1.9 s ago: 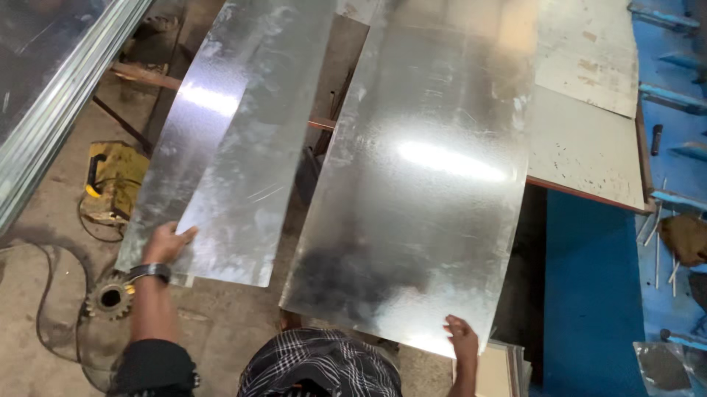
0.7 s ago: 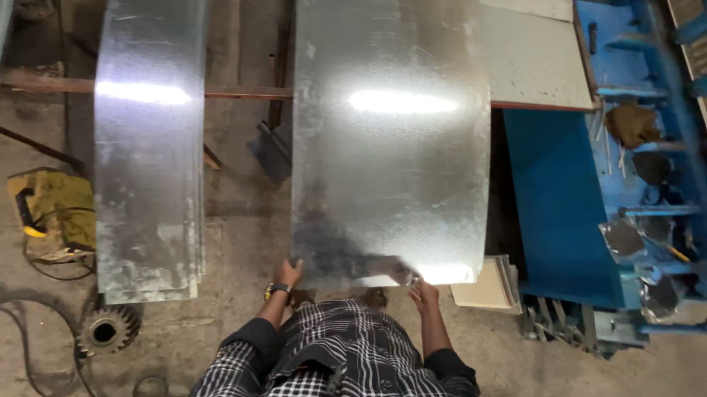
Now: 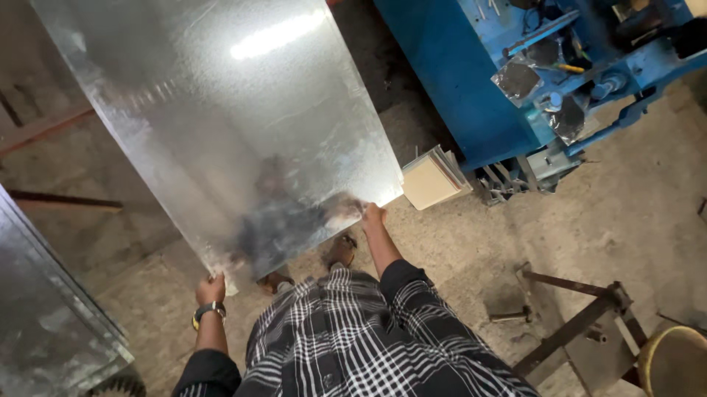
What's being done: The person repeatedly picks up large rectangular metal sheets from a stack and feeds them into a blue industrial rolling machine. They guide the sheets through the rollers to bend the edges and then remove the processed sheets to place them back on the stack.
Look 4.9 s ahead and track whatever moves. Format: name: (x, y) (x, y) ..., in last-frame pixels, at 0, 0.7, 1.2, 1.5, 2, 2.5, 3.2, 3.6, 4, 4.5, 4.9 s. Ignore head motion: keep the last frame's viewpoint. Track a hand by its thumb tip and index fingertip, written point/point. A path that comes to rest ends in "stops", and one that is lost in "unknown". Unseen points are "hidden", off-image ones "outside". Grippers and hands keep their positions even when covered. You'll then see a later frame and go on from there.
galvanized metal sheet: (226, 116) (212, 108) (145, 105) (162, 63) (244, 10) (242, 9) (274, 19) outside outside outside outside
left hand: (222, 264)/(210, 270) (151, 268)/(157, 278) (105, 282)/(103, 267) (101, 241)/(104, 229) (173, 194)/(167, 176) (164, 178)/(171, 185) (267, 182)/(254, 191) (305, 157)/(306, 164) (351, 130)/(350, 157) (351, 124)/(352, 118) (354, 123)/(356, 129)
right hand: (368, 196)/(366, 196) (363, 208)/(358, 214) (279, 214)/(283, 223) (286, 175)/(286, 185) (400, 86)/(400, 102) (362, 98)/(362, 114) (404, 175)/(406, 191) (389, 193)/(393, 207) (392, 191)/(390, 204) (380, 155)/(376, 157) (377, 150)/(375, 149)

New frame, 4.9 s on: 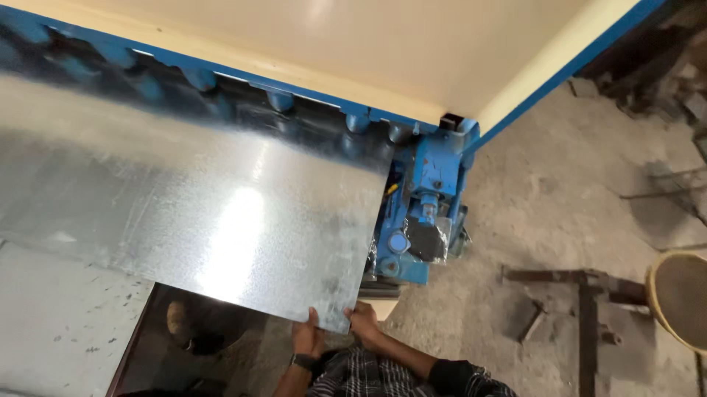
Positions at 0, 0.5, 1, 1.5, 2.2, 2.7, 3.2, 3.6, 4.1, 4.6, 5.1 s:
galvanized metal sheet: (188, 187) (214, 167) (211, 160) (206, 141) (199, 136) (211, 148) stops
small orange-handled tool: hidden (339, 276) hidden hidden (251, 248) (250, 202) hidden hidden hidden hidden hidden
left hand: (310, 305)/(315, 305) (334, 258)/(337, 257) (284, 236)/(263, 236) (305, 215)/(290, 208) (283, 218)/(263, 212) (297, 218)/(291, 191) (318, 236)/(311, 241) stops
right hand: (344, 309)/(342, 308) (354, 273)/(352, 274) (357, 258)/(359, 262) (362, 237)/(359, 240) (362, 231)/(368, 234) (375, 235)/(379, 235) (362, 238)/(370, 243) (358, 236)/(362, 243) stops

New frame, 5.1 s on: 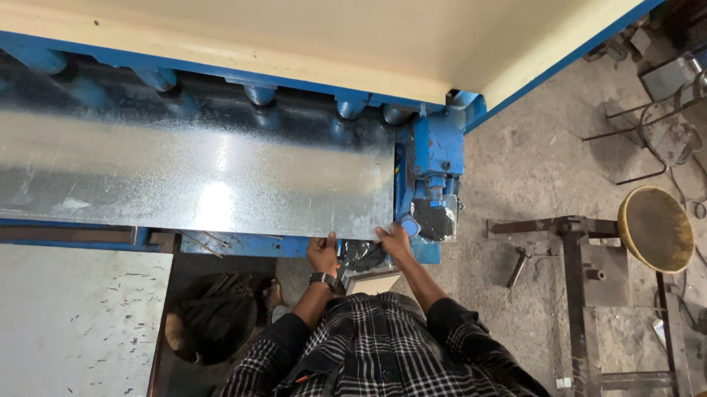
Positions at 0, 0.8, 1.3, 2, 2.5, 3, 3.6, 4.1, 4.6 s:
galvanized metal sheet: (201, 160) (202, 159) (199, 158) (189, 158) (183, 157) (208, 160) (202, 160) stops
left hand: (333, 231)/(330, 236) (332, 227)/(329, 234) (331, 227)/(328, 234) (323, 237)/(319, 237) (302, 237)/(293, 220) (307, 251)/(304, 225) (307, 248)/(299, 227) (308, 246)/(298, 227) (286, 239)/(272, 236)
right hand: (376, 229)/(381, 231) (375, 223)/(379, 227) (374, 223)/(378, 227) (375, 221)/(381, 230) (381, 217)/(390, 228) (389, 218)/(396, 225) (384, 220)/(391, 228) (383, 220)/(390, 227) (387, 226)/(387, 229)

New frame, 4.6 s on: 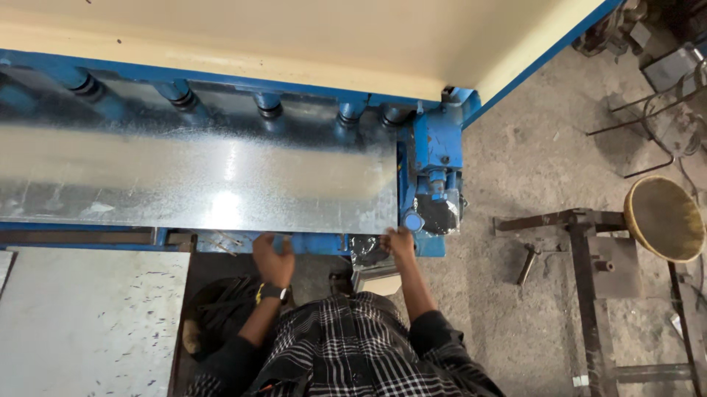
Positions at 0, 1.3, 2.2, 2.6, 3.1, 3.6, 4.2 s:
galvanized metal sheet: (204, 160) (209, 130) (219, 125) (224, 127) (231, 130) (235, 130) (226, 127)
left hand: (287, 238)/(274, 236) (288, 177)/(290, 183) (326, 159)/(323, 167) (328, 157)/(324, 167) stops
right hand: (386, 224)/(386, 227) (366, 179)/(364, 178) (358, 161)/(349, 169) (353, 158)/(347, 165) stops

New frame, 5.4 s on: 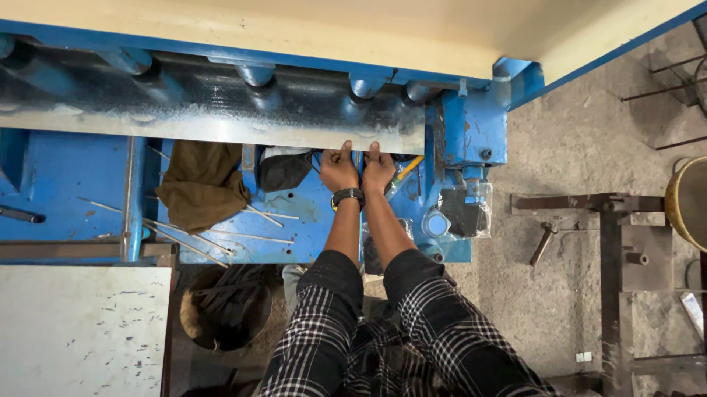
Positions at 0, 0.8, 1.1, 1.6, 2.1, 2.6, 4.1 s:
galvanized metal sheet: (217, 106) (210, 105) (208, 105) (208, 106) (185, 97) (85, 102) outside
left hand: (348, 142)/(342, 154) (349, 141)/(342, 153) (349, 141)/(342, 154) (348, 141)/(342, 154) (342, 142)/(336, 151) (265, 310)/(262, 312) outside
right hand: (376, 141)/(370, 146) (375, 142)/(371, 144) (375, 142)/(370, 145) (375, 144)/(369, 145) (374, 138)/(372, 140) (401, 133)/(398, 133) outside

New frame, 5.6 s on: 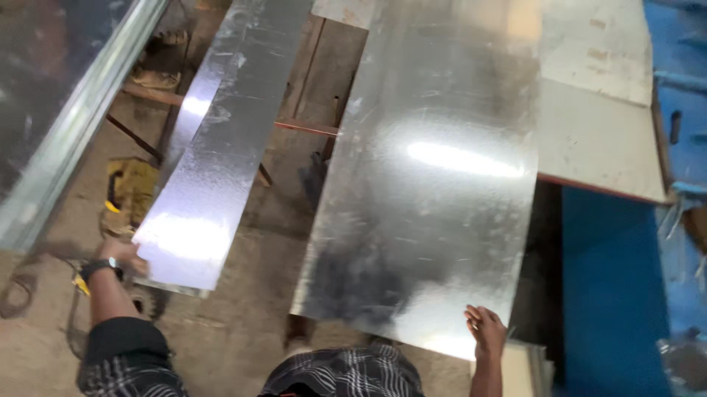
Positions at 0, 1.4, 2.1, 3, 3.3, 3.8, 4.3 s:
galvanized metal sheet: (226, 143) (276, 218) (276, 218) hidden hidden hidden hidden
galvanized metal sheet: (433, 176) (460, 235) (483, 197) (588, 132) (630, 144) (606, 173) (650, 166)
small orange-handled tool: hidden hidden (338, 309) (447, 267) (477, 278) (539, 337) hidden
left hand: (150, 241)/(141, 240) (380, 321)/(362, 333) (344, 262)/(348, 279) (437, 244)/(437, 225) (471, 237)/(467, 241) (545, 301)/(537, 321) (604, 304)/(594, 321)
right hand: (480, 303)/(477, 300) (521, 351)/(504, 349) (570, 311)/(561, 337) outside outside outside (694, 350)/(694, 369)

